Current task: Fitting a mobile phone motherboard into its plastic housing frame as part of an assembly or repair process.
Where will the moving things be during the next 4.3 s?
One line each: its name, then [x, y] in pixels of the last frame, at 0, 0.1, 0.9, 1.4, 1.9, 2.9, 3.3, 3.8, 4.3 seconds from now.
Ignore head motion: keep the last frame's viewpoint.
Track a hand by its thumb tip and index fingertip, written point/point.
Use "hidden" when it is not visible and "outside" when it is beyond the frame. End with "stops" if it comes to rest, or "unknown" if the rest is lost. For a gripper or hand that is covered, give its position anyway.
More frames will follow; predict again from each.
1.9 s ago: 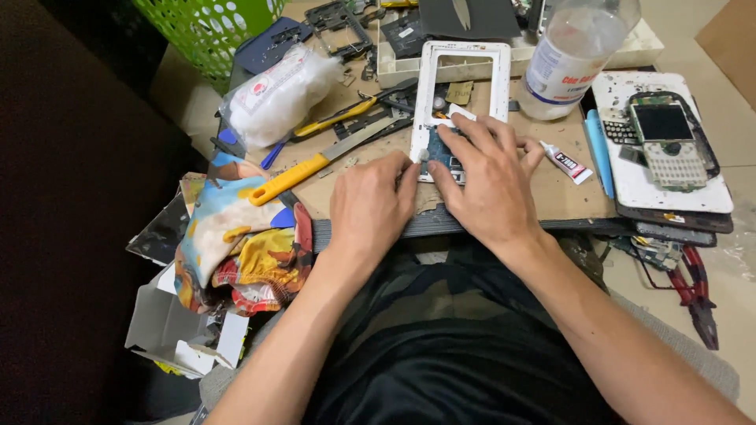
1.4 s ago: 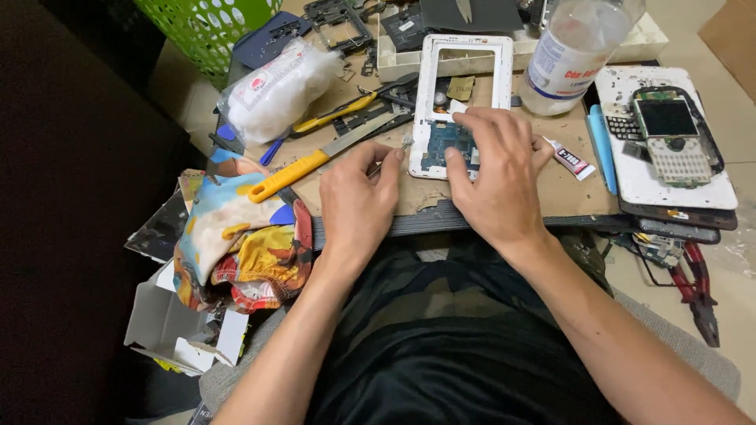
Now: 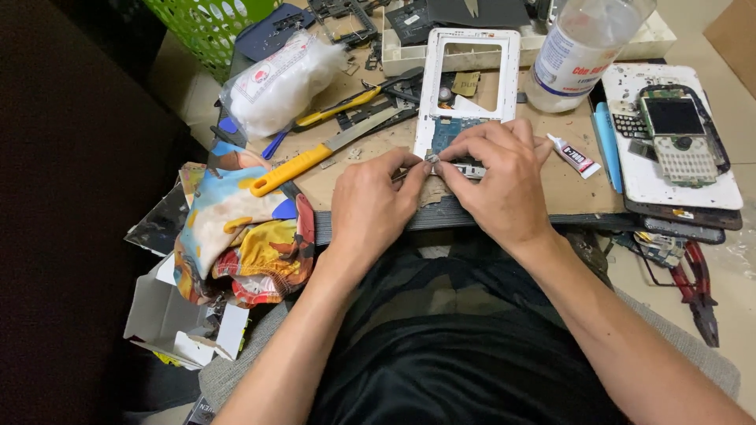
small dirty cotton wad: [431, 159] [432, 158] [421, 152] stops
left hand: [422, 169]/[419, 166] [420, 169]/[419, 166] [414, 162]/[410, 173] [420, 158]/[418, 170] [418, 165]/[408, 173] [413, 165]/[408, 164] stops
right hand: [443, 161]/[442, 157] [443, 161]/[444, 150] [423, 169]/[448, 118] [426, 169]/[444, 121] [423, 174]/[448, 125] [425, 177]/[447, 133] [425, 174]/[450, 135] [428, 175]/[453, 146] [425, 173]/[451, 149]

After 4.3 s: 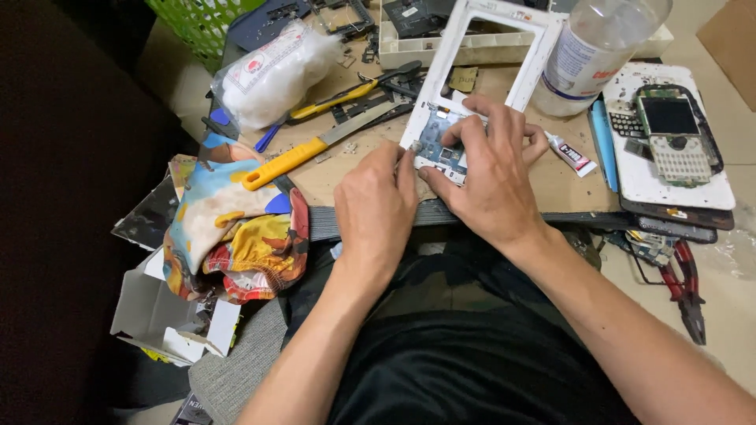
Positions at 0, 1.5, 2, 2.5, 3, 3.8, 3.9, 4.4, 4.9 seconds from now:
right hand: [423, 170]/[449, 145] [428, 169]/[417, 153] stops

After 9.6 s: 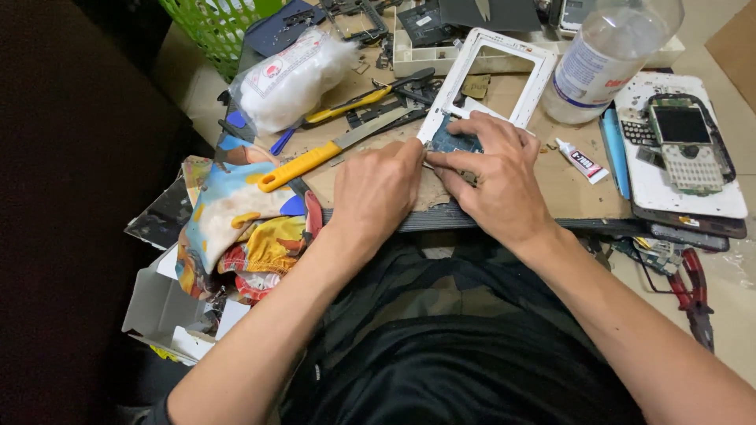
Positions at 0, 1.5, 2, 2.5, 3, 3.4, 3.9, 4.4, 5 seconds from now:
small dirty cotton wad: [426, 146] [428, 146] [430, 146] [428, 146] [427, 145] [421, 152] [414, 145] [414, 154] [426, 164]
left hand: [413, 158]/[404, 159] [417, 154]/[406, 160] [420, 155]/[410, 160] [419, 157]/[405, 165] [415, 153]/[404, 158] [414, 161]/[402, 168] [404, 156]/[391, 163] [402, 164]/[388, 172] [409, 175]/[400, 176]
right hand: [439, 176]/[428, 159] [438, 174]/[429, 160] [439, 175]/[430, 161] [439, 176]/[429, 163] [441, 175]/[428, 159] [439, 175]/[442, 160] stops

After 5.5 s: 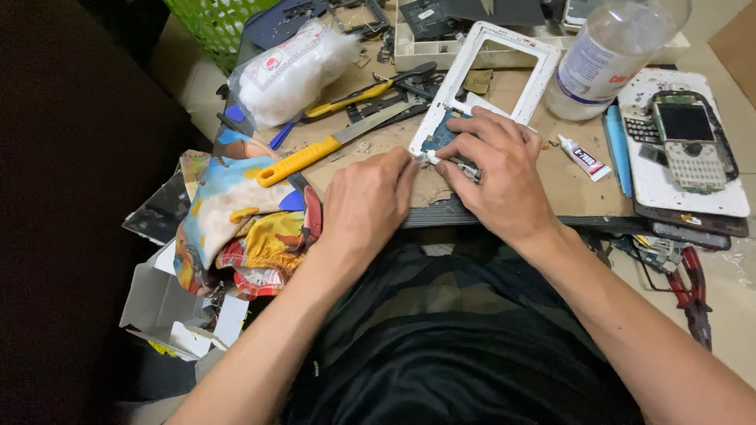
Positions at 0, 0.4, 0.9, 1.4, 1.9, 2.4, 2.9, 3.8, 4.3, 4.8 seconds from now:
small dirty cotton wad: [422, 158] [421, 152] [425, 150] [429, 152] [446, 158] [429, 143] [430, 142] [435, 137] hidden hidden
left hand: [410, 167]/[399, 173] [413, 160]/[402, 163] [414, 151]/[407, 148] [417, 156]/[408, 163] [427, 165]/[422, 163] [417, 152]/[411, 156] [422, 150]/[414, 155] [428, 147]/[418, 153] [433, 139]/[426, 150] [431, 139]/[424, 148]
right hand: [441, 170]/[444, 160] [443, 169]/[452, 132] [445, 168]/[456, 125] [430, 175]/[447, 140] [448, 166]/[453, 165] [455, 158]/[454, 121] [442, 160]/[455, 120] stops

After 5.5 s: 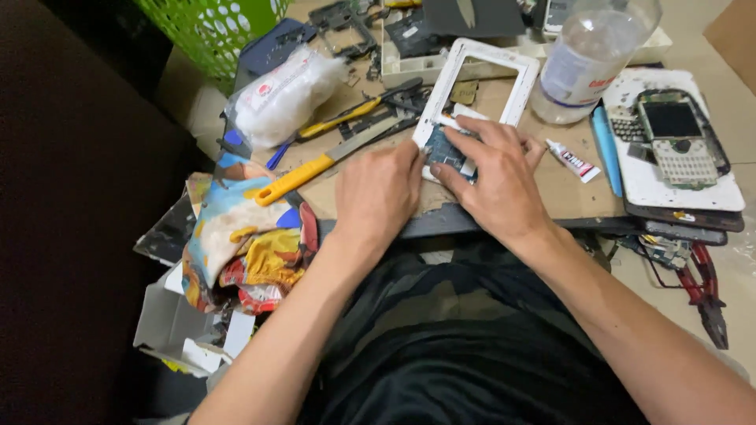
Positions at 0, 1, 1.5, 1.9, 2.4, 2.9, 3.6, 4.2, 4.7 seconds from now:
small dirty cotton wad: [425, 150] [424, 147] [426, 146] [434, 147] [449, 150] [439, 160] [438, 155] hidden hidden
left hand: [414, 156]/[407, 168] [413, 156]/[408, 162] [416, 155]/[405, 157] [421, 153]/[421, 154] [421, 158]/[423, 159] [421, 160]/[424, 169] [423, 162]/[424, 162] [423, 162]/[417, 169] [421, 163]/[414, 167]
right hand: [434, 165]/[444, 132] [431, 164]/[443, 130] [433, 164]/[445, 130] [433, 163]/[436, 140] [446, 154]/[448, 149] [436, 165]/[441, 150] [441, 157]/[441, 158] [434, 163]/[448, 130] [435, 166]/[448, 131]

